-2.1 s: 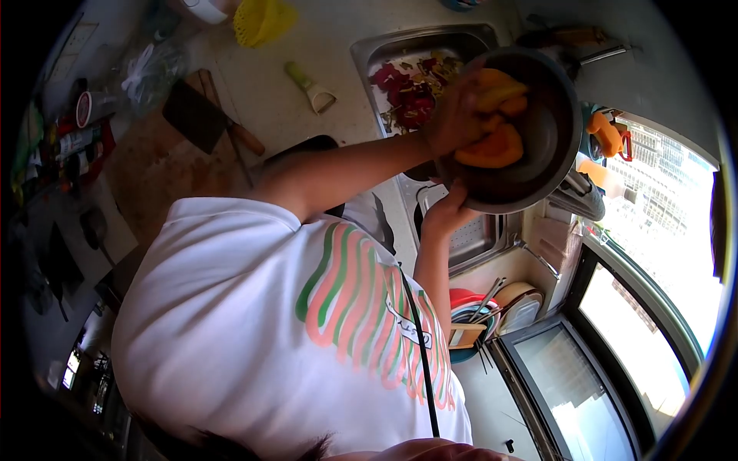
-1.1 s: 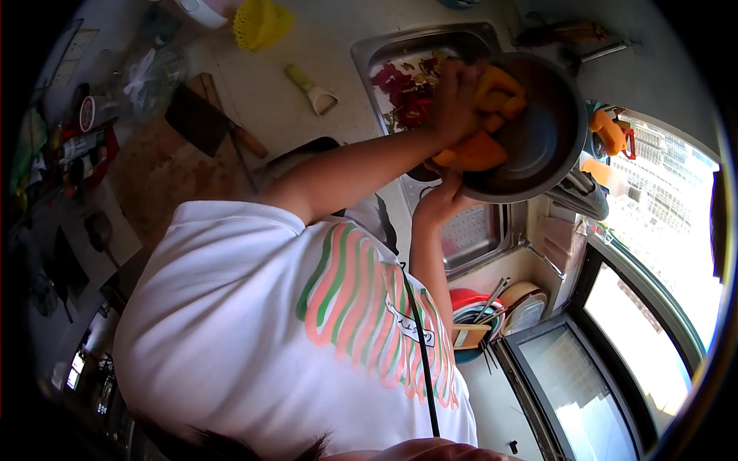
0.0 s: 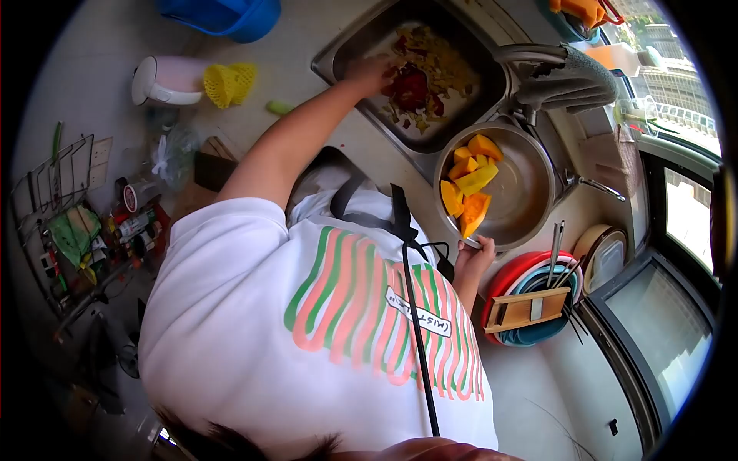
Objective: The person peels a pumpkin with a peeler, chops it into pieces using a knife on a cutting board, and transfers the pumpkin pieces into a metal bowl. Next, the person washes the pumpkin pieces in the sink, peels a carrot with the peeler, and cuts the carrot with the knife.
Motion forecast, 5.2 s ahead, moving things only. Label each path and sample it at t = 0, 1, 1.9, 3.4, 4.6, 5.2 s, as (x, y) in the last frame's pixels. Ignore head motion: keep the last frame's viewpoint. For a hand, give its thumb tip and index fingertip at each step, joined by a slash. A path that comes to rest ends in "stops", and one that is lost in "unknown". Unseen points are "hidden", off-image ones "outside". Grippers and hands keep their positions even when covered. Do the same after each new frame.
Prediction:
metal bowl: (495, 187) (353, 126) (344, 104) (279, 90) stops
pumpkin slice: hidden (316, 131) (211, 248) stops
short carrot piece: hidden hidden hidden hidden (126, 268) (144, 216)
left hand: (383, 82)/(396, 64) (332, 158)/(323, 140) (204, 251)/(204, 249) (218, 257)/(207, 253) (124, 269)/(123, 267) (134, 228)/(149, 206)
right hand: (484, 235)/(481, 240) (393, 173)/(390, 177) (383, 137)/(378, 134) (395, 106)/(399, 101) (401, 112)/(405, 106) (419, 111)/(426, 100)

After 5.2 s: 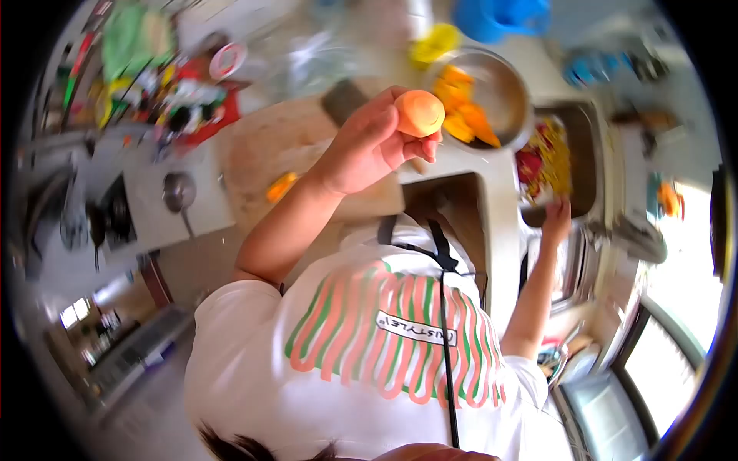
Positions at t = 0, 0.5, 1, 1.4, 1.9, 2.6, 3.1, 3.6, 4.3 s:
short carrot piece: (419, 113) (607, 185) (604, 200) (609, 198) (617, 208) (626, 222) (630, 231) (604, 195) (600, 180)
metal faucet handle: hidden (611, 243) (617, 252) (616, 250) (613, 245) (625, 253) (625, 253) (625, 253) (600, 238)
left hand: (384, 108)/(426, 107) (610, 178)/(610, 190) (611, 194)/(610, 197) (613, 190)/(613, 200) (622, 197)/(622, 209) (626, 218)/(628, 225) (630, 227)/(633, 232) (606, 190)/(604, 196) (603, 169)/(603, 183)
right hand: (556, 200)/(562, 195) (597, 232)/(595, 236) (595, 240)/(594, 242) (595, 238)/(593, 240) (592, 236)/(591, 236) (589, 226)/(582, 226) (617, 244)/(621, 244) (601, 227)/(599, 231) (594, 225)/(588, 230)

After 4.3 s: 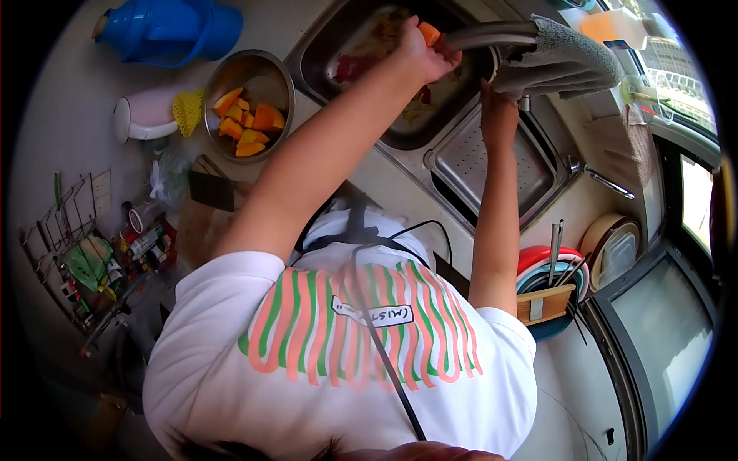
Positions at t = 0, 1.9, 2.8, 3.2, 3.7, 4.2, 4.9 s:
short carrot piece: (428, 33) hidden (146, 315) (147, 322) (159, 286) (164, 270) (259, 213)
green-handled peeler: hidden hidden hidden (137, 319) (136, 306) (136, 290) (287, 179)
left hand: (414, 19)/(438, 32) (400, 107)/(401, 98) (149, 329)/(140, 296) (146, 334)/(141, 305) (160, 294)/(158, 278) (167, 278)/(161, 260) (260, 235)/(264, 198)
right hand: (484, 86)/(486, 96) (476, 137)/(473, 126) (234, 203)/(221, 190) (228, 189)/(221, 175) (238, 161)/(250, 155) (243, 189)/(248, 171) (290, 174)/(285, 150)

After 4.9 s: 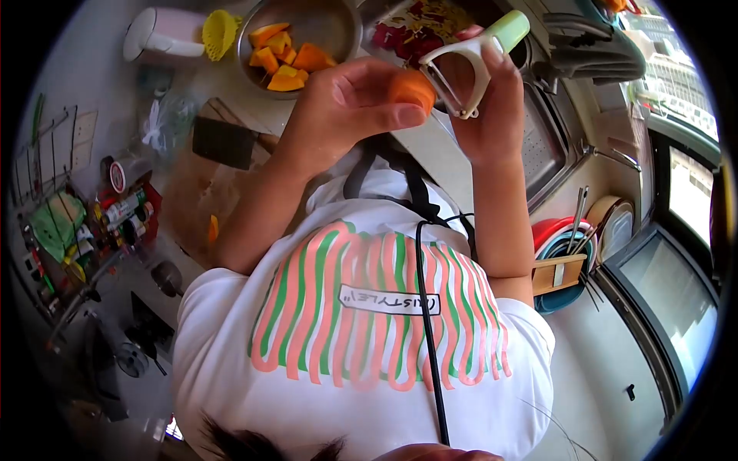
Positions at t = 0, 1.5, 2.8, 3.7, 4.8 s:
short carrot piece: (411, 92) (473, 33) hidden (522, 36) (510, 46)
green-handled peeler: (475, 58) (502, 33) (572, 135) (592, 51) (586, 82)
left hand: (416, 115)/(411, 81) (473, 43)/(473, 30) (424, 47)/(427, 52) (516, 23)/(525, 29) (525, 53)/(520, 48)
right hand: (481, 54)/(464, 37) (508, 6)/(498, 6) (546, 144)/(557, 147) (534, 76)/(540, 81) (560, 90)/(555, 87)

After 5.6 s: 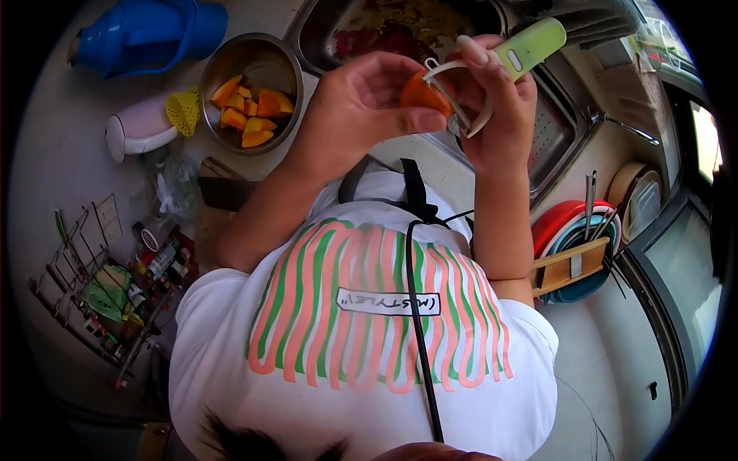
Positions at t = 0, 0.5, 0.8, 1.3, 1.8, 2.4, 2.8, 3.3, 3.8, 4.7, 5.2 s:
short carrot piece: (426, 96) (416, 124) (414, 88) (424, 99) (411, 96) (410, 114) (404, 80) (394, 101) (410, 80) (415, 84) (405, 80)
green-handled peeler: (492, 71) (478, 48) (486, 56) (469, 60) (490, 49) (458, 39) (474, 47) (464, 46) (456, 54) (458, 54) (491, 51)
left hand: (437, 125)/(426, 68) (411, 164)/(410, 76) (420, 116)/(414, 68) (436, 125)/(433, 90) (420, 136)/(412, 70) (403, 146)/(410, 84) (402, 98)/(399, 60) (390, 132)/(394, 68) (409, 93)/(408, 63) (414, 97)/(416, 69) (400, 107)/(402, 52)
right hand: (487, 58)/(465, 46) (464, 38)/(461, 35) (479, 37)/(466, 31) (454, 46)/(443, 44) (476, 39)/(470, 35) (442, 31)/(435, 32) (463, 27)/(451, 25) (440, 44)/(441, 44) (443, 32)/(431, 35) (450, 35)/(430, 30) (479, 37)/(468, 33)

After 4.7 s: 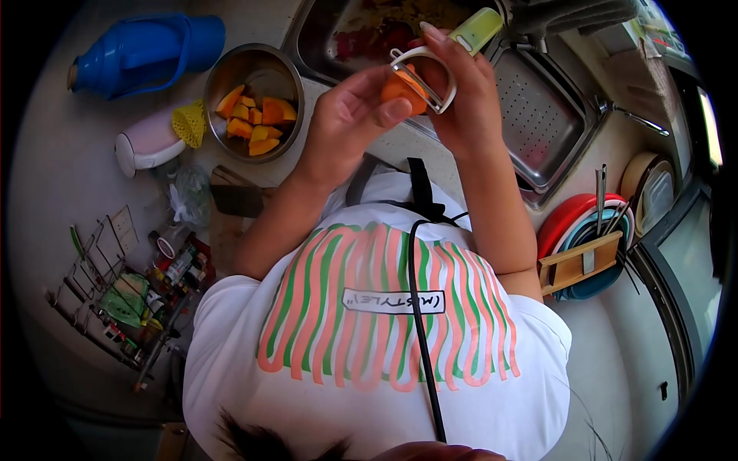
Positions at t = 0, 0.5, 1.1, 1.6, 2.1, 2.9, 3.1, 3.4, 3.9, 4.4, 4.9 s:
short carrot piece: (404, 91) (391, 90) (410, 127) (413, 101) (396, 109) (379, 108) (380, 102) (391, 87) (395, 91) (399, 87) (402, 96)
green-handled peeler: (447, 55) (486, 47) (487, 40) (464, 63) (493, 42) (445, 39) (465, 41) (453, 45) (449, 43) (457, 53) (453, 52)
left hand: (402, 106)/(406, 74) (387, 119)/(385, 60) (408, 159)/(405, 89) (407, 122)/(405, 76) (379, 138)/(387, 74) (367, 138)/(382, 78) (365, 133)/(371, 62) (386, 109)/(383, 61) (388, 112)/(391, 72) (386, 100)/(392, 64) (395, 117)/(397, 70)
right hand: (437, 36)/(417, 32) (472, 33)/(461, 29) (464, 32)/(459, 32) (455, 43)/(440, 40) (479, 30)/(471, 26) (430, 29)/(421, 30) (452, 31)/(446, 32) (444, 23)/(424, 19) (446, 25)/(430, 20) (446, 27)/(427, 23) (443, 30)/(420, 27)

